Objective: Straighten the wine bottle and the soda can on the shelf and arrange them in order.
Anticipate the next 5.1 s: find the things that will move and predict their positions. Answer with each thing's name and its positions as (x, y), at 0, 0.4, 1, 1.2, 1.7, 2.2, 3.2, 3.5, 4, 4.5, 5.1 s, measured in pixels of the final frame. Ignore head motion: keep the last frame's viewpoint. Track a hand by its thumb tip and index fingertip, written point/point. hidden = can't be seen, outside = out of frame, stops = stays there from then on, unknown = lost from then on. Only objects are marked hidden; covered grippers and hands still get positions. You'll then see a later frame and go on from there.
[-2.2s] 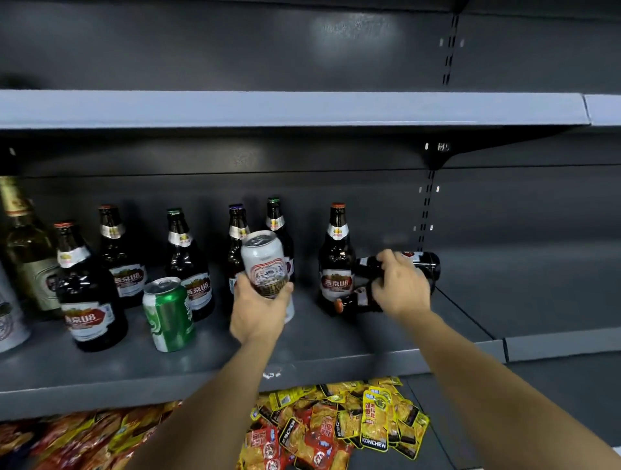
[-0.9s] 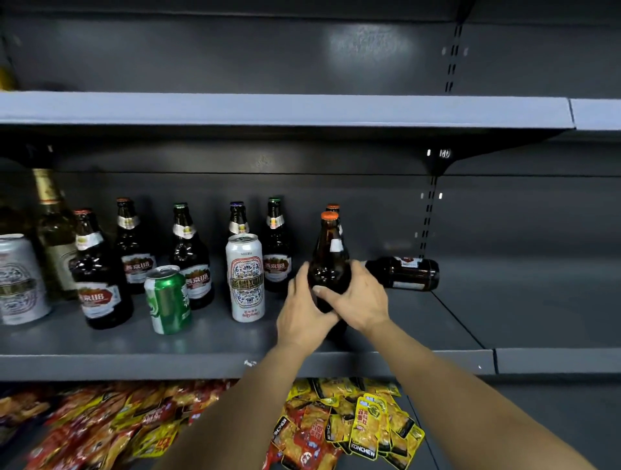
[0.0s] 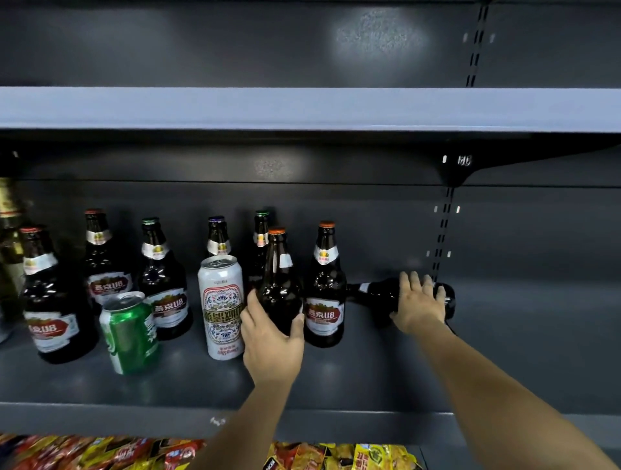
brown beer bottle with red cap: (398, 298) (402, 302) (410, 274) (413, 276) (409, 276) (412, 278) (410, 268) stops
left hand: (300, 313)/(252, 291) (298, 316)/(253, 292) (301, 317)/(253, 296) (300, 317)/(253, 295) (300, 317)/(254, 291) (351, 321)/(337, 300) (436, 282)/(389, 262) (414, 267)/(400, 258) (408, 270)/(388, 261) (383, 262)/(358, 236) (342, 271)/(309, 247)
right hand: (392, 309)/(407, 269) (404, 306)/(403, 280) (389, 281)/(420, 278) (393, 282)/(425, 278) (401, 317)/(437, 299) (442, 335)/(466, 314) (415, 315)/(414, 295) (398, 307)/(418, 295) (398, 300)/(420, 292) (403, 308)/(415, 294) (328, 316)/(340, 300)

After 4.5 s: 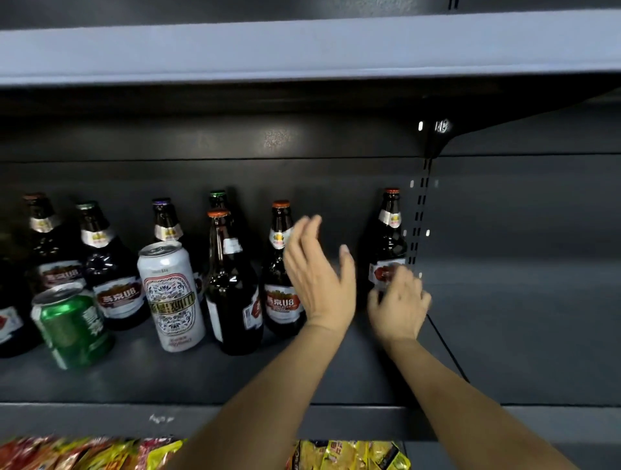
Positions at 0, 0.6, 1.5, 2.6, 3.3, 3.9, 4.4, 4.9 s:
brown beer bottle with orange cap: (231, 287) (231, 287) (231, 287) (249, 278) (322, 271) (399, 270) (400, 275) (396, 276)
brown beer bottle with orange cap: (281, 272) (289, 266) (328, 252) (325, 247) stops
left hand: (339, 245)/(312, 216) (302, 255)/(266, 229) (340, 274)/(310, 258) (266, 294)/(231, 273) (336, 294)/(311, 278) (421, 291)/(390, 271) (375, 302)/(346, 277) (210, 278)/(159, 253)
right hand: (373, 293)/(387, 277) (291, 303)/(306, 285) (337, 303)/(345, 281) (236, 339)/(262, 295) (299, 322)/(330, 301) (377, 313)/(410, 305) (377, 331)/(422, 298) (287, 338)/(296, 299)

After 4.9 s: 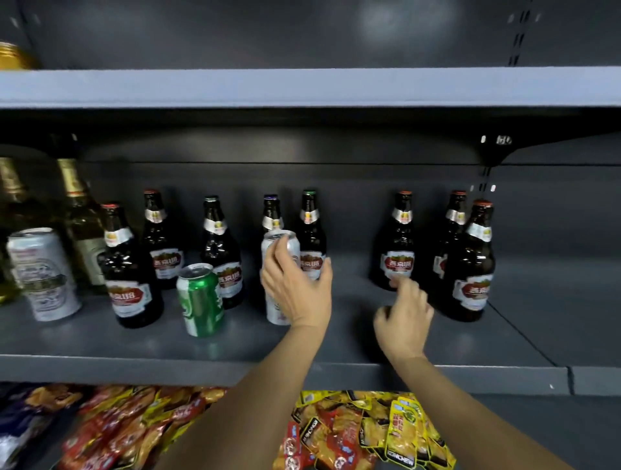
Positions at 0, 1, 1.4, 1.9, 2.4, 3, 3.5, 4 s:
tall white beer can: (278, 276) (263, 272) (257, 277) stops
brown beer bottle with green cap: (310, 245) (310, 245) (310, 245) (308, 242) (326, 239) (343, 237) stops
brown beer bottle with purple cap: (272, 225) (272, 225) (272, 225) (272, 225) (272, 225) (272, 225) (276, 247) (331, 254)
left hand: (327, 260)/(287, 238) (280, 280)/(243, 267) (314, 278)/(302, 246) (319, 248)/(296, 253) (332, 250)/(318, 252) (326, 269)/(311, 271) (308, 291)/(289, 284) (338, 293)/(313, 283)
right hand: (385, 313)/(390, 281) (314, 290)/(331, 275) (319, 289)/(331, 274) (311, 267)/(324, 266) (324, 261)/(336, 261) (347, 264)/(364, 249) (266, 281)/(281, 252) (323, 286)/(335, 258)

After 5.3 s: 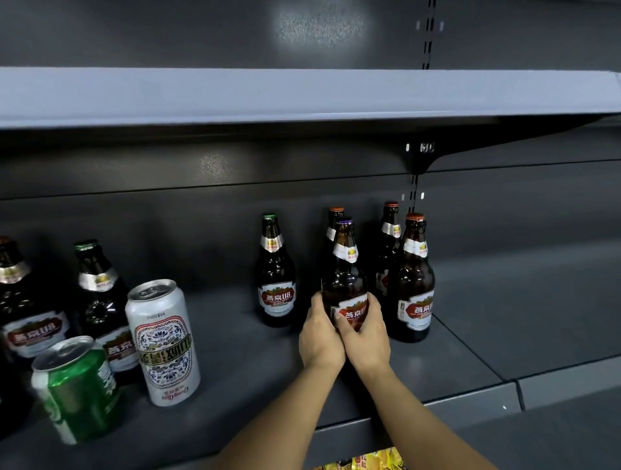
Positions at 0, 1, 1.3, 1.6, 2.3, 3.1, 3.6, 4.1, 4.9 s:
tall white beer can: (163, 343) (163, 343) (163, 343) (163, 343) (163, 343) (162, 341) (110, 354) outside outside
green soda can: (76, 390) (76, 390) (76, 390) (76, 390) (76, 390) (79, 372) (18, 390) outside outside
brown beer bottle with orange cap: (330, 247) (331, 250) (330, 248) (330, 248) (330, 264) stops
left hand: (337, 312)/(325, 289) (334, 241)/(327, 239) (342, 241)/(340, 241) (337, 242)/(334, 243) (315, 264)/(312, 260) (101, 348)/(9, 341) (28, 391)/outside outside outside
right hand: (336, 315)/(361, 293) (334, 317)/(367, 291) (339, 324)/(367, 291) (340, 325)/(368, 290) (347, 323)/(377, 293) (140, 363)/(199, 310) (91, 376)/(143, 358) outside outside

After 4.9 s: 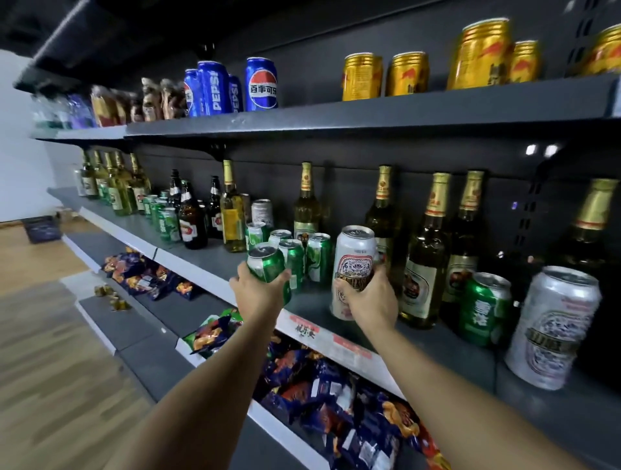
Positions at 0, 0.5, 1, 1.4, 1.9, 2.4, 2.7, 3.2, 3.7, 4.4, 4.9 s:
tall white beer can: (354, 272) (333, 265) stops
green soda can: (269, 275) (259, 262) (257, 265) (257, 265) hidden hidden hidden hidden hidden hidden hidden
left hand: (289, 266)/(255, 265) (274, 258)/(247, 252) (271, 265)/(244, 250) (370, 309)/(356, 288) outside outside outside outside outside outside outside
right hand: (335, 279)/(366, 272) (319, 270)/(344, 269) (329, 287)/(357, 275) (465, 359)/(498, 350) outside outside outside outside outside unknown

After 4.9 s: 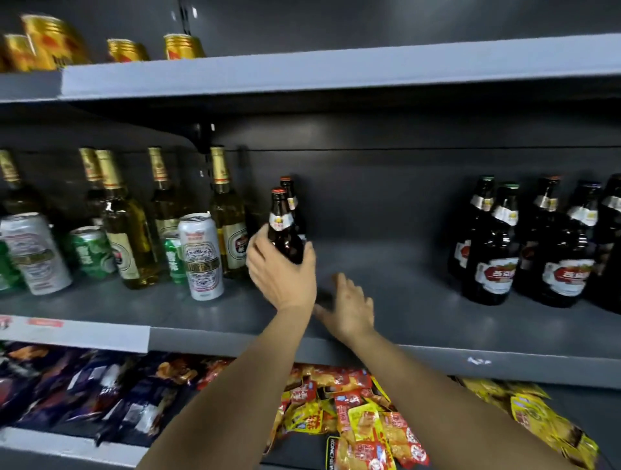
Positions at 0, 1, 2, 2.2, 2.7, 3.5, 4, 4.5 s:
brown beer bottle with red cap: (283, 242) (387, 235) (409, 230) (406, 218) stops
brown beer bottle with orange cap: (294, 213) (294, 213) (294, 213) (294, 213) (288, 227) (422, 240) (423, 240) (425, 245)
left hand: (306, 245)/(264, 230) (412, 254)/(379, 243) (406, 249)/(383, 226) (361, 225)/(336, 206) (305, 238)/(280, 232) (442, 261)/(413, 240) (442, 257)/(412, 240) (390, 270)/(360, 255)
right hand: (308, 301)/(334, 273) (391, 271)/(402, 254) (407, 261)/(429, 243) (395, 255)/(410, 231) (325, 263)/(329, 246) (415, 280)/(437, 258) (418, 278)/(438, 256) (417, 288)/(439, 265)

